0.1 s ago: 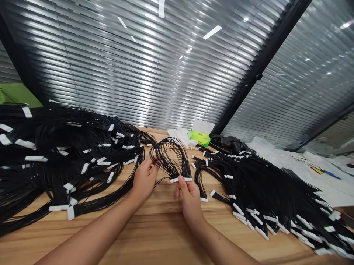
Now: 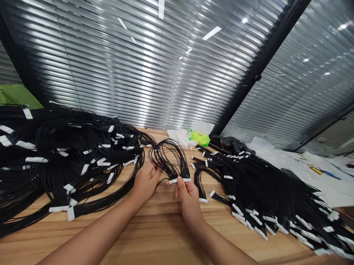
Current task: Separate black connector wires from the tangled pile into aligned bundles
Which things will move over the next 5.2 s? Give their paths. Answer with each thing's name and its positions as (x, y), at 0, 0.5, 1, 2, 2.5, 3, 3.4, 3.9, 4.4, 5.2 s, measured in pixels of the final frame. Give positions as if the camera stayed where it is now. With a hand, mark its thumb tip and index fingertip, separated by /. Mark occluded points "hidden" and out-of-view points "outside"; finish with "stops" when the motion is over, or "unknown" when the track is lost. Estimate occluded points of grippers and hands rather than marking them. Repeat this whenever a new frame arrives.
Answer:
black wire harness with white connectors: (171, 160) (170, 161) (168, 161) (177, 158) (179, 156) (175, 157) (177, 156) stops
left hand: (162, 164)/(165, 164) (162, 164)/(165, 164) (162, 164)/(165, 164) (169, 167)/(168, 169) (155, 160)/(152, 153) (158, 163)/(163, 158) (154, 159)/(156, 156) (154, 161)/(158, 155) (169, 168)/(172, 168) (159, 162)/(160, 167)
right hand: (179, 175)/(178, 192) (178, 173)/(177, 192) (176, 176)/(176, 192) (183, 171)/(181, 186) (188, 171)/(185, 186) (182, 177)/(181, 189) (185, 175)/(182, 186) (185, 174)/(183, 187) (188, 171)/(184, 185) (185, 172)/(183, 185)

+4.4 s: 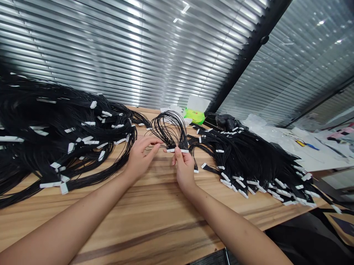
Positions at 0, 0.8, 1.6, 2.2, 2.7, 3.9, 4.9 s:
left hand: (159, 144)/(162, 144) (149, 139)/(150, 144) (145, 143)/(152, 132) (158, 144)/(159, 146) (160, 145)/(158, 148) (146, 144)/(151, 132) (158, 145)/(161, 144)

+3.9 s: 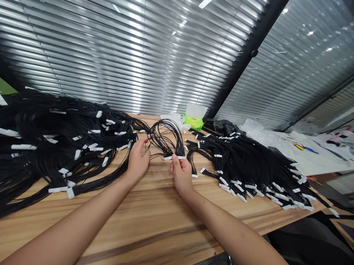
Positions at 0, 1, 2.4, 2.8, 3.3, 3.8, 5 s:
left hand: (148, 150)/(152, 138) (159, 151)/(162, 149) (164, 152)/(161, 155) (163, 151)/(161, 154) (162, 150)/(161, 153) (159, 147)/(159, 148) (149, 148)/(151, 152)

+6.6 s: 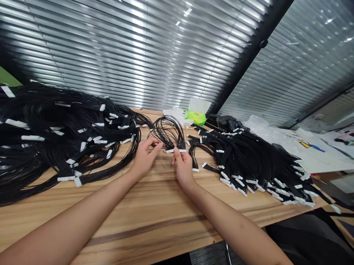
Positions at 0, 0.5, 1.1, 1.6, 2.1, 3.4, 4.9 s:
left hand: (162, 144)/(161, 147) (149, 139)/(150, 146) (152, 143)/(158, 132) (160, 145)/(166, 145) (165, 146)/(164, 147) (151, 142)/(158, 132) (163, 145)/(162, 148)

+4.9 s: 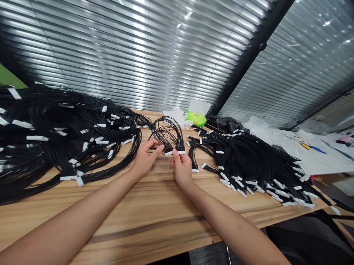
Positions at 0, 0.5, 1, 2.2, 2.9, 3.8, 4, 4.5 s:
left hand: (163, 146)/(163, 149) (162, 145)/(161, 149) (152, 140)/(153, 143) (153, 147)/(151, 148) (163, 145)/(162, 147) (152, 139)/(151, 143) (152, 142)/(150, 137) (153, 144)/(160, 147)

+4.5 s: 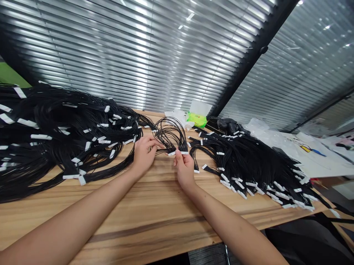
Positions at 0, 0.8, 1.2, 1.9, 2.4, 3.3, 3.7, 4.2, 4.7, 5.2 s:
left hand: (155, 145)/(161, 147) (170, 153)/(170, 149) (169, 151)/(164, 153) (168, 153)/(164, 156) (168, 153)/(163, 156) (167, 152)/(164, 156) stops
right hand: (177, 149)/(176, 160) (182, 147)/(179, 159) (181, 148)/(179, 160) (181, 149)/(175, 158) (181, 150)/(174, 156) (181, 150)/(174, 158) (180, 149)/(175, 158) (180, 149)/(174, 155) (180, 150)/(174, 153) (180, 150)/(174, 157)

